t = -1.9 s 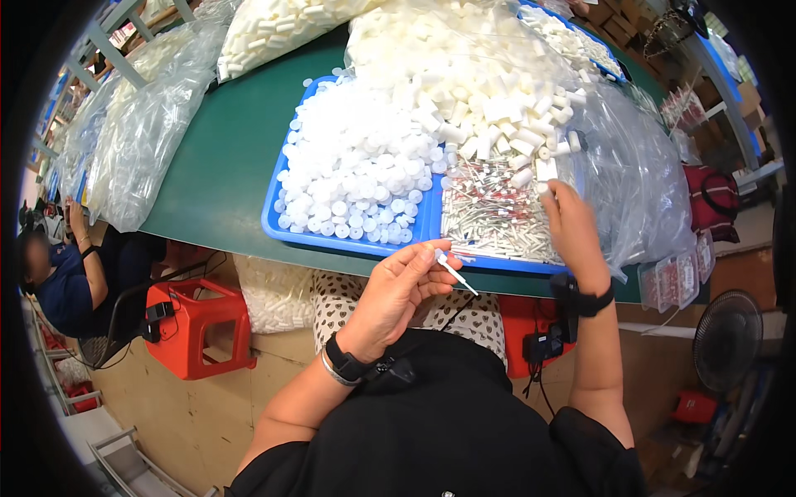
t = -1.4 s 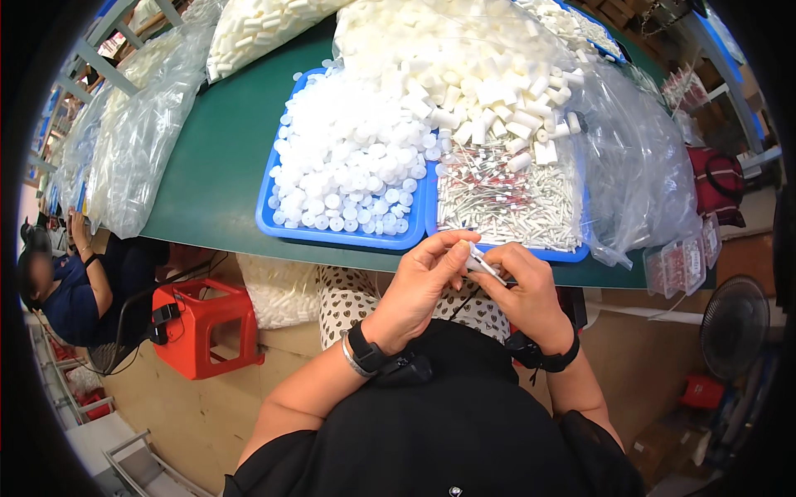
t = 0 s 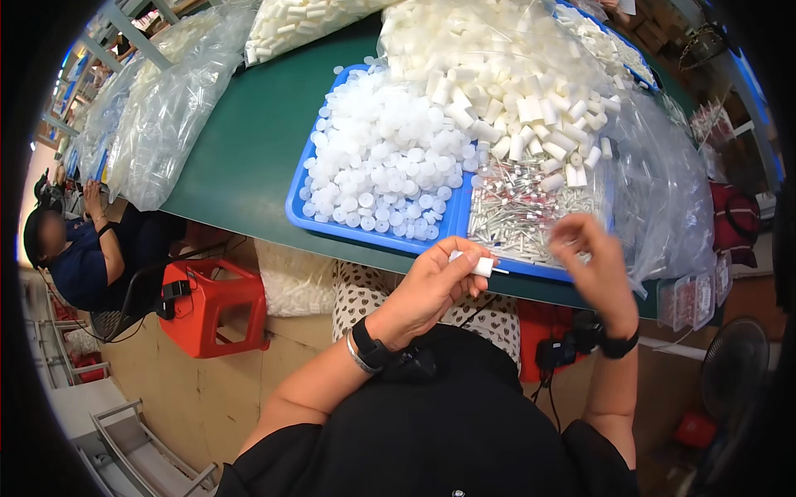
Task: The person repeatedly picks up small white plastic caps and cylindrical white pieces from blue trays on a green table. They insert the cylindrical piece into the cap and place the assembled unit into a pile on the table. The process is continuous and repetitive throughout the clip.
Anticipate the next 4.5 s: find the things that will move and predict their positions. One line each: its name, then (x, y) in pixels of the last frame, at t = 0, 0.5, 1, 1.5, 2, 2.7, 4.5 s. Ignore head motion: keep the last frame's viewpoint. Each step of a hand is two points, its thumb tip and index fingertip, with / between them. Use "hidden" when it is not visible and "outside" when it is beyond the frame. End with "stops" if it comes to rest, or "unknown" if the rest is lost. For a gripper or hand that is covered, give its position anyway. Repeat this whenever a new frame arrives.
white foam cylinder: (474, 263) (471, 263) (479, 291) (485, 277) (465, 268) (442, 306) hidden
clear plastic tube: (566, 250) (499, 270) (487, 294) (489, 279) (469, 270) (444, 308) hidden
left hand: (476, 249)/(486, 259) (475, 256)/(482, 253) (500, 294)/(519, 275) (476, 257)/(508, 245) (445, 238)/(483, 234) (435, 281)/(465, 285) (444, 223)/(463, 224)
right hand: (562, 245)/(566, 228) (503, 289)/(505, 264) (488, 298)/(486, 283) (480, 282)/(485, 267) (461, 279)/(467, 258) (437, 314)/(442, 305) (497, 259)/(502, 254)

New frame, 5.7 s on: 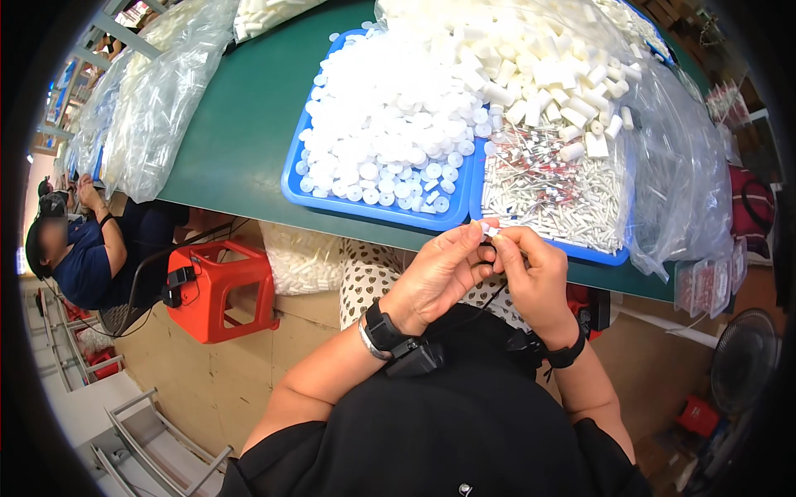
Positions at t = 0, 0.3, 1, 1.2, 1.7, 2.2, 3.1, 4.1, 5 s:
translucent round cap: (484, 229) (484, 227) (456, 211) (450, 201) (476, 211) (480, 220) (508, 256) hidden hidden
thin white wired stem: (494, 232) (488, 231) (477, 224) (472, 210) (494, 222) (498, 236) (512, 276) (515, 282) hidden
white foam cylinder: (571, 152) (571, 152) (571, 152) (571, 152) (571, 152) (573, 151) (522, 264) (498, 264) (481, 256)
left hand: (474, 225)/(497, 227) (471, 221)/(491, 225) (448, 205)/(462, 196) (441, 197)/(455, 185) (467, 208)/(478, 194) (469, 215)/(485, 207) (505, 255)/(513, 243) (496, 257)/(501, 255) (487, 260)/(492, 246)
right hand: (496, 243)/(499, 243) (492, 245)/(489, 245) (516, 213)/(514, 208) (519, 222)/(517, 213) (516, 230)/(512, 225) (565, 172)/(561, 166) (528, 247)/(508, 245) (629, 229)/(626, 218) (501, 271)/(509, 250)

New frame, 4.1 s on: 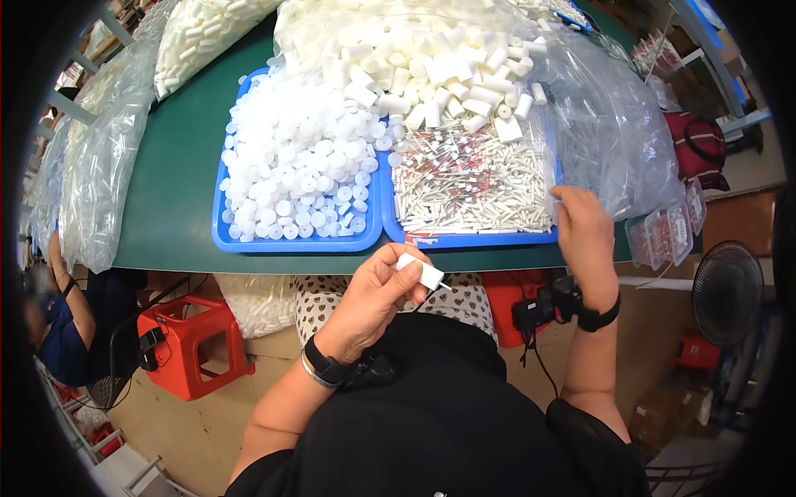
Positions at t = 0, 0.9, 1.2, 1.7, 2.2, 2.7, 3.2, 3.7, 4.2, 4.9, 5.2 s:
white foam cylinder: (420, 271) (398, 268) (406, 283) (398, 273) (387, 272) (385, 272) (383, 281) hidden hidden hidden hidden
clear plastic tube: hidden (433, 263) (419, 283) (408, 271) (397, 272) (395, 273) (390, 280) hidden hidden hidden hidden
translucent round cap: hidden hidden hidden hidden hidden hidden hidden hidden hidden (374, 213) (395, 241)
thin white wired stem: hidden hidden hidden hidden hidden hidden hidden hidden hidden (489, 214) (458, 235)
left hand: (416, 265)/(423, 262) (409, 269)/(411, 255) (430, 294)/(435, 249) (383, 253)/(415, 229) (362, 247)/(402, 228) (364, 249)/(403, 232) (364, 257)/(399, 247) (365, 279)/(382, 285) (362, 225)/(363, 214) (374, 216)/(377, 206) (376, 234)/(401, 226)
right hand: (558, 203)/(553, 194) (427, 277)/(430, 255) (416, 290)/(411, 275) (401, 278)/(402, 257) (390, 281)/(391, 258) (387, 280)/(387, 262) (390, 277)/(382, 285) (401, 308)/(403, 284) (463, 209)/(451, 201) (483, 216)/(470, 204) (457, 242)/(444, 231)

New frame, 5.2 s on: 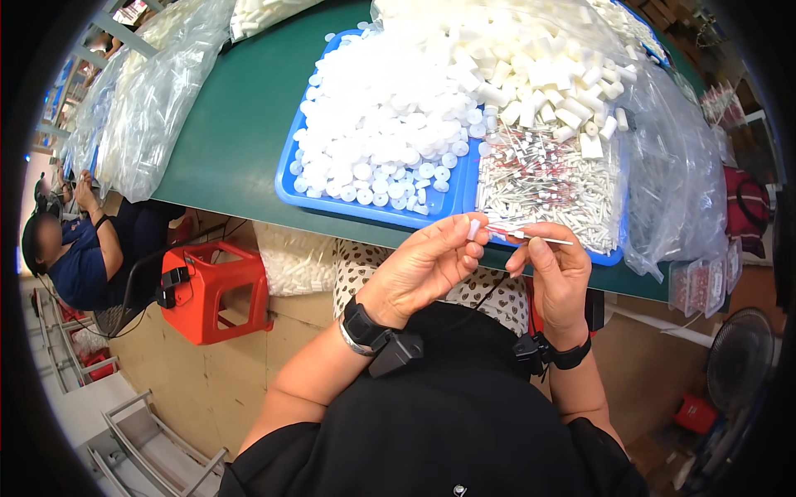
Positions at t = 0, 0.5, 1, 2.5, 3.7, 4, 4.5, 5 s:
translucent round cap: (474, 229) (477, 230) (473, 222) (486, 235) (478, 225) (482, 214) (475, 211) (498, 234)
thin white wired stem: (537, 237) (536, 242) (526, 253) (499, 238) (498, 241) (506, 224) (499, 225) (508, 240)
left hand: (458, 218)/(482, 216) (459, 216)/(490, 222) (455, 212)/(482, 214) (475, 229)/(495, 227) (465, 220)/(482, 215) (472, 210)/(486, 201) (469, 211)/(484, 202) (489, 236)/(500, 221)
right hand: (535, 243)/(524, 229) (530, 249)/(524, 232) (521, 256)/(514, 243) (512, 251)/(510, 238) (566, 219)/(569, 213) (554, 243)/(554, 232) (534, 244)/(535, 236) (515, 239)/(508, 242)

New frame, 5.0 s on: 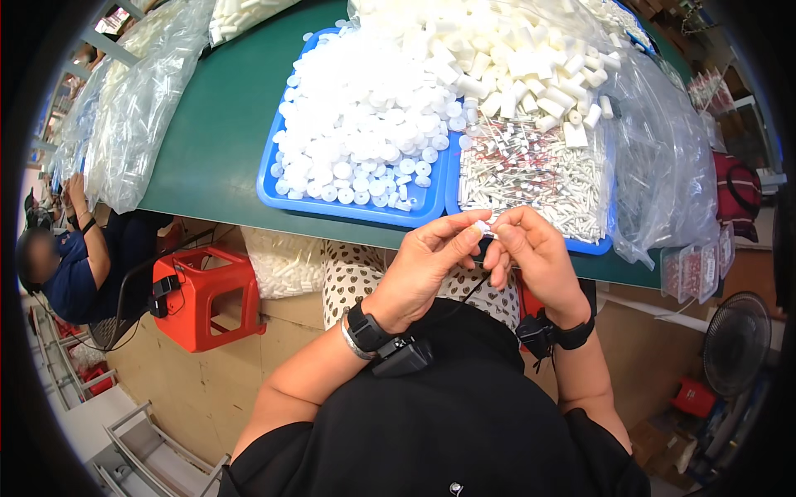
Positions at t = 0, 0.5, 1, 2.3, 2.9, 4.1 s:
translucent round cap: (481, 227) (479, 236) (476, 235) (462, 222) (480, 246) hidden
thin white wired stem: (491, 234) hidden hidden (479, 243) (490, 277) (498, 257)
white foam cylinder: (575, 134) (575, 134) (575, 134) (575, 129) (503, 263) (480, 247)
left hand: (472, 230)/(483, 215) (474, 240)/(485, 226) (462, 233)/(476, 229) (448, 216)/(468, 210) (469, 238)/(489, 237) (473, 232)/(487, 241)
right hand: (499, 232)/(492, 235) (486, 246)/(490, 242) (479, 250)/(486, 251) (570, 143)/(577, 138) (502, 255)/(483, 252) (589, 221)/(599, 201)

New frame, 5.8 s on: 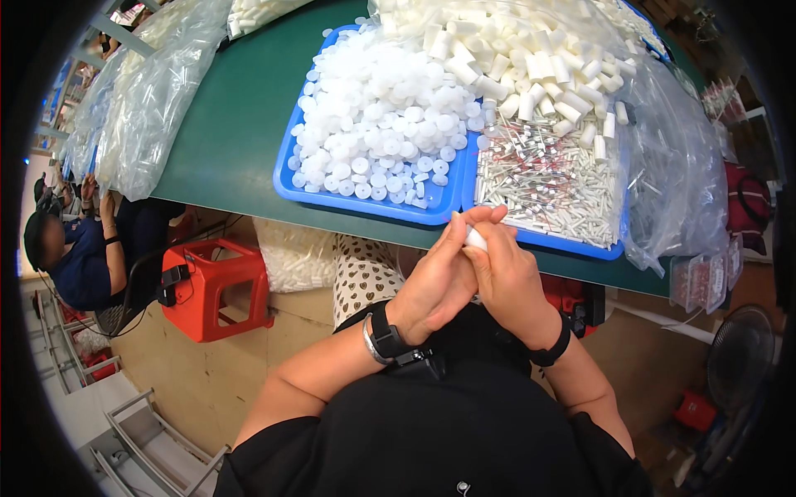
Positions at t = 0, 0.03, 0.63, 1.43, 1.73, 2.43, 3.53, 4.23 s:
white foam cylinder: (475, 239) (475, 237) (477, 243) (457, 260) (441, 271) hidden hidden hidden
clear plastic tube: (479, 242) (479, 241) (480, 246) (458, 261) (445, 274) hidden hidden hidden
left hand: (458, 218)/(497, 210) (457, 215)/(496, 208) (453, 215)/(492, 208) (444, 238)/(479, 241) (426, 258)/(445, 273) (422, 193)/(424, 180) (461, 225)/(480, 220) (461, 227)/(478, 223)
right hand: (469, 252)/(478, 224) (469, 251)/(478, 223) (471, 247)/(477, 230) (458, 260)/(445, 260) (444, 287)/(452, 271) (536, 211)/(539, 208) (522, 248)/(513, 235) (518, 239)/(509, 226)

